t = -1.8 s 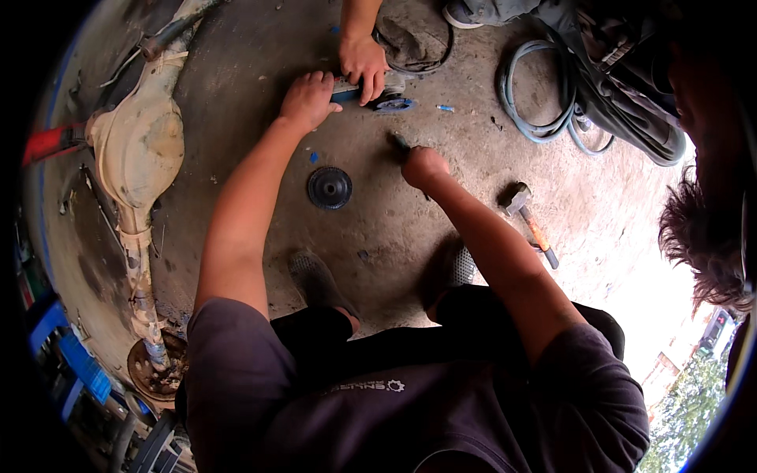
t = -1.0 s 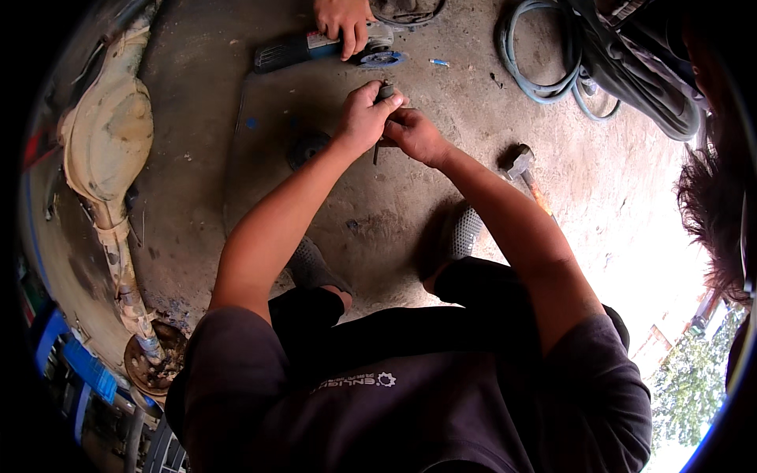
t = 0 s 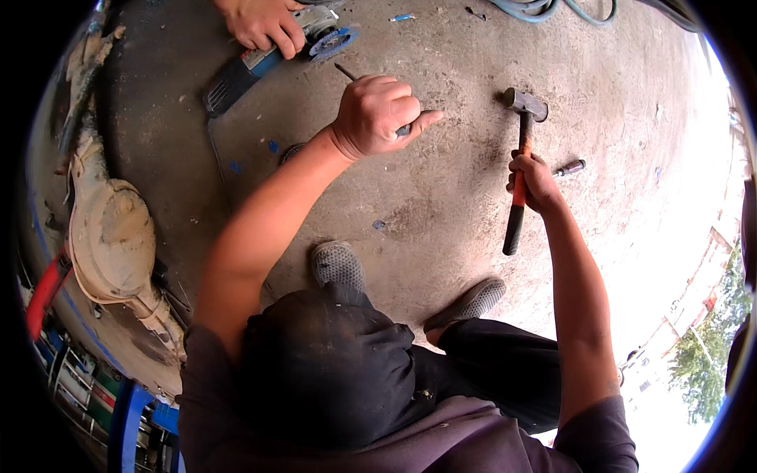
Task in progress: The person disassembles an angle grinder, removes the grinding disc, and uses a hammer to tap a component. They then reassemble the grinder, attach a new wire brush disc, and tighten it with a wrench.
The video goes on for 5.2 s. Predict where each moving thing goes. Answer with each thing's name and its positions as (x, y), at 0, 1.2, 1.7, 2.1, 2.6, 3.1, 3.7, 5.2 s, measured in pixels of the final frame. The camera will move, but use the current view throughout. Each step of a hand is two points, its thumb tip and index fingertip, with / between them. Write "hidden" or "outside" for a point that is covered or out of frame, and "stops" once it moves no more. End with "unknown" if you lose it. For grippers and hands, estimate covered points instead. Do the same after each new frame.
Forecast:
green-handled screwdriver: (376, 104) (349, 95) (357, 98) (358, 95) (359, 93) (361, 83) (370, 93) (363, 96)
orange-handled hammer: (522, 163) (475, 211) (459, 195) (463, 187) (395, 161) (392, 145) (449, 167) (403, 157)
left hand: (433, 117)/(396, 119) (396, 83)/(356, 95) (402, 93)/(361, 105) (396, 83)/(355, 94) (388, 74)/(351, 89) (388, 67)/(357, 79) (386, 62)/(356, 77) (387, 75)/(351, 89)
right hand: (510, 164)/(512, 163) (469, 194)/(475, 191) (444, 191)/(457, 191) (454, 192)/(463, 191) (408, 184)/(408, 168) (414, 172)/(412, 165) (455, 190)/(454, 189) (416, 188)/(416, 191)

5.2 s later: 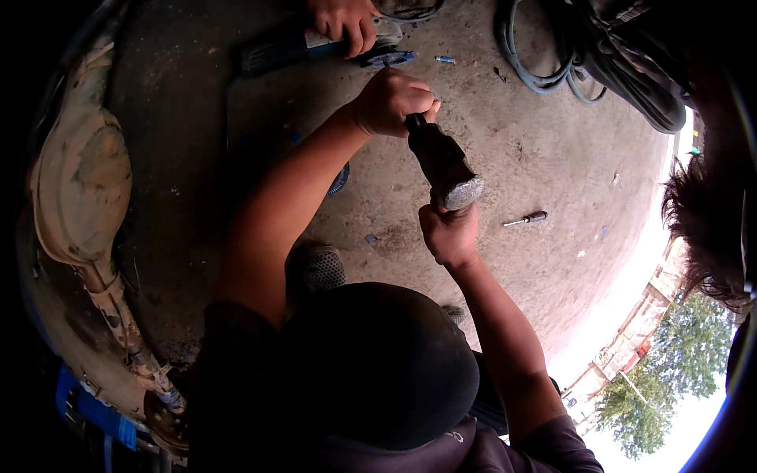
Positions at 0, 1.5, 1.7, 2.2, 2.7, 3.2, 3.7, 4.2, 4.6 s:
green-handled screwdriver: (412, 117) (411, 120) (412, 117) (418, 98) (410, 110) (411, 111) (409, 95) (395, 128) (359, 162)
orange-handled hammer: (447, 180) (467, 218) (451, 206) (425, 167) (448, 221) (448, 213) (421, 161) (443, 224) (442, 230)
left hand: (438, 106)/(404, 107) (433, 109)/(409, 110) (434, 100)/(401, 104) (428, 91)/(401, 95) (427, 103)/(410, 105) (432, 98)/(402, 102) (427, 94)/(407, 96) (412, 143)/(398, 131) (314, 56)/(297, 20)
right hand: (429, 209)/(430, 212) (437, 239)/(446, 245) (434, 229)/(446, 234) (443, 204)/(447, 204) (433, 247)/(442, 245) (431, 240)/(441, 243) (450, 197)/(461, 204) (429, 244)/(438, 240) (426, 235)/(435, 243)

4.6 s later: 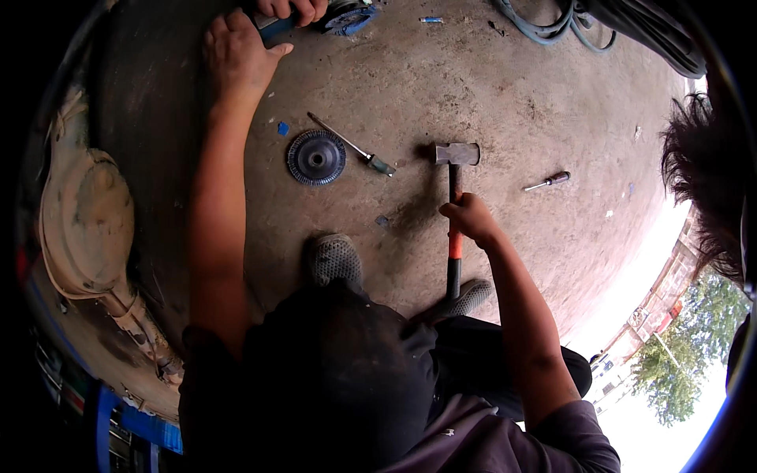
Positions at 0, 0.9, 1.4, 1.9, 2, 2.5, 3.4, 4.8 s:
blue angle grinder: (277, 26) (341, 104) (327, 117) (328, 115) (329, 115) (309, 101) (288, 113) (379, 192)
worn blue flap disc: (351, 19) (413, 87) (400, 85) (393, 82) (396, 82) (346, 60) (336, 39) (402, 120)
left hand: (287, 43)/(259, 13) (346, 120)/(331, 70) (359, 107)/(358, 55) (358, 103)/(355, 55) (359, 101)/(354, 54) (342, 83)/(321, 44) (320, 77)/(300, 45) (387, 164)/(380, 117)
right hand: (442, 209)/(452, 216) (377, 100)/(423, 72) (426, 63)/(405, 67) (418, 56)/(397, 58) (416, 55)/(397, 57) (368, 30)/(364, 30) (368, 19)/(382, 32) (439, 215)/(448, 195)

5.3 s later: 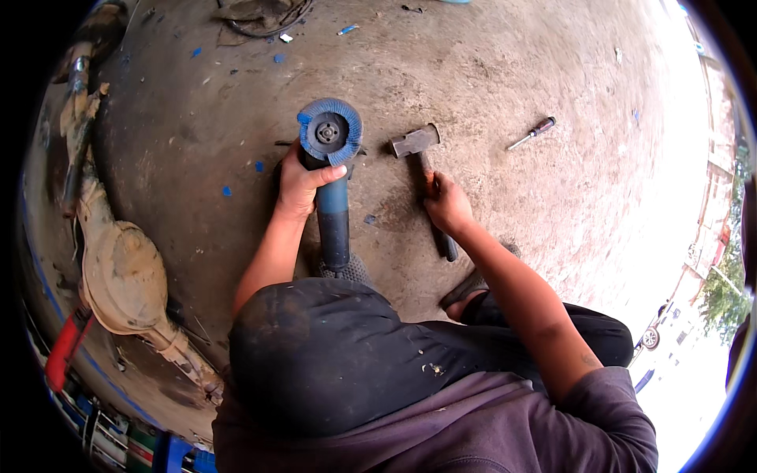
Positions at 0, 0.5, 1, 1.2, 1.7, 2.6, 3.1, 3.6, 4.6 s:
blue angle grinder: (331, 193) (339, 207) (342, 231) (344, 229) (367, 185) (351, 234) (348, 233) (346, 230) (375, 222)
worn blue flap disc: (330, 131) (351, 146) (366, 174) (369, 173) (392, 171) (359, 178) (356, 173) (359, 177) (418, 200)
left hand: (343, 170)/(331, 134) (356, 185)/(344, 146) (365, 215)/(364, 166) (369, 214)/(361, 172) (382, 198)/(350, 165) (370, 212)/(343, 175) (363, 210)/(338, 173) (360, 212)/(345, 175) (388, 224)/(367, 187)
right hand: (431, 198)/(434, 180) (373, 151)/(380, 153) (366, 161)/(364, 136) (376, 156)/(392, 145) (383, 143)/(389, 136) (361, 164)/(363, 150) (345, 165)/(368, 141) (376, 227)/(393, 203) (400, 223)/(409, 173)

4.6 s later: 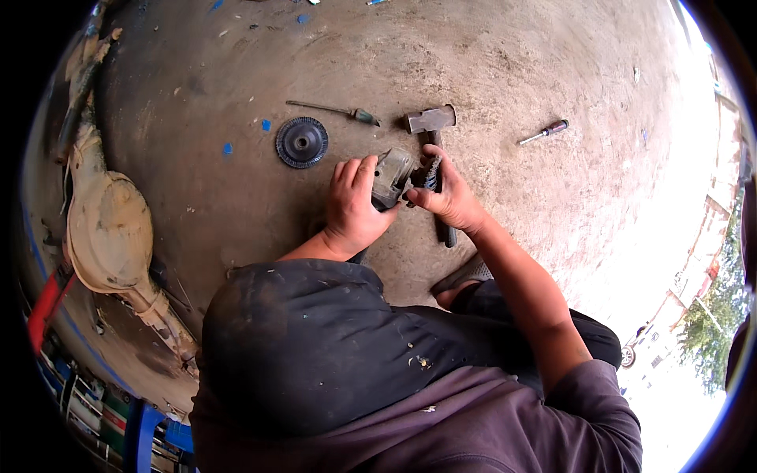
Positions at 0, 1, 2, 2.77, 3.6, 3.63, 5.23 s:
blue angle grinder: (381, 195) (380, 203) (326, 203) (312, 200) (320, 199) (321, 199) (330, 204)
worn blue flap disc: (428, 179) (440, 192) (384, 179) (371, 170) (370, 178) (370, 178) (387, 188)
left hand: (394, 199)/(378, 157) (401, 227)/(388, 162) (344, 219)/(330, 152) (334, 217)/(306, 147) (339, 215)/(312, 146) (340, 215)/(313, 146) (349, 226)/(331, 152)
right hand: (408, 198)/(421, 151) (419, 217)/(429, 161) (381, 189)/(366, 144) (363, 193)/(353, 142) (359, 214)/(365, 137) (360, 215)/(365, 138) (383, 210)/(381, 149)

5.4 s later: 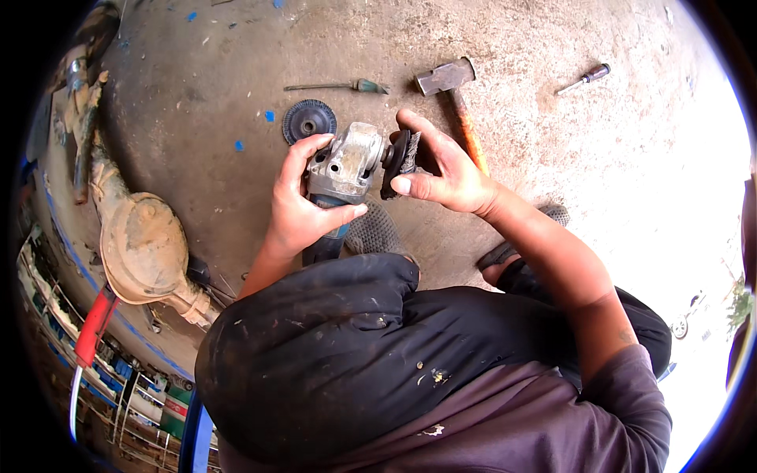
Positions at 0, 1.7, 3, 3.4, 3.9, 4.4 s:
blue angle grinder: (337, 189) (309, 160) (329, 166) (346, 166) (361, 166) (370, 165)
worn blue flap disc: (400, 162) (351, 108) (327, 94) (341, 94) (355, 97) (375, 102)
left hand: (364, 208)/(328, 135) (332, 163)/(275, 117) (313, 149)/(312, 99) (332, 150)/(360, 109) (357, 165)/(386, 141) (373, 163)/(383, 154)
right hand: (397, 187)/(400, 114) (432, 149)/(439, 129) (435, 154)/(441, 136) (431, 159)/(435, 141) (433, 158)/(436, 139) (422, 131)/(429, 125)

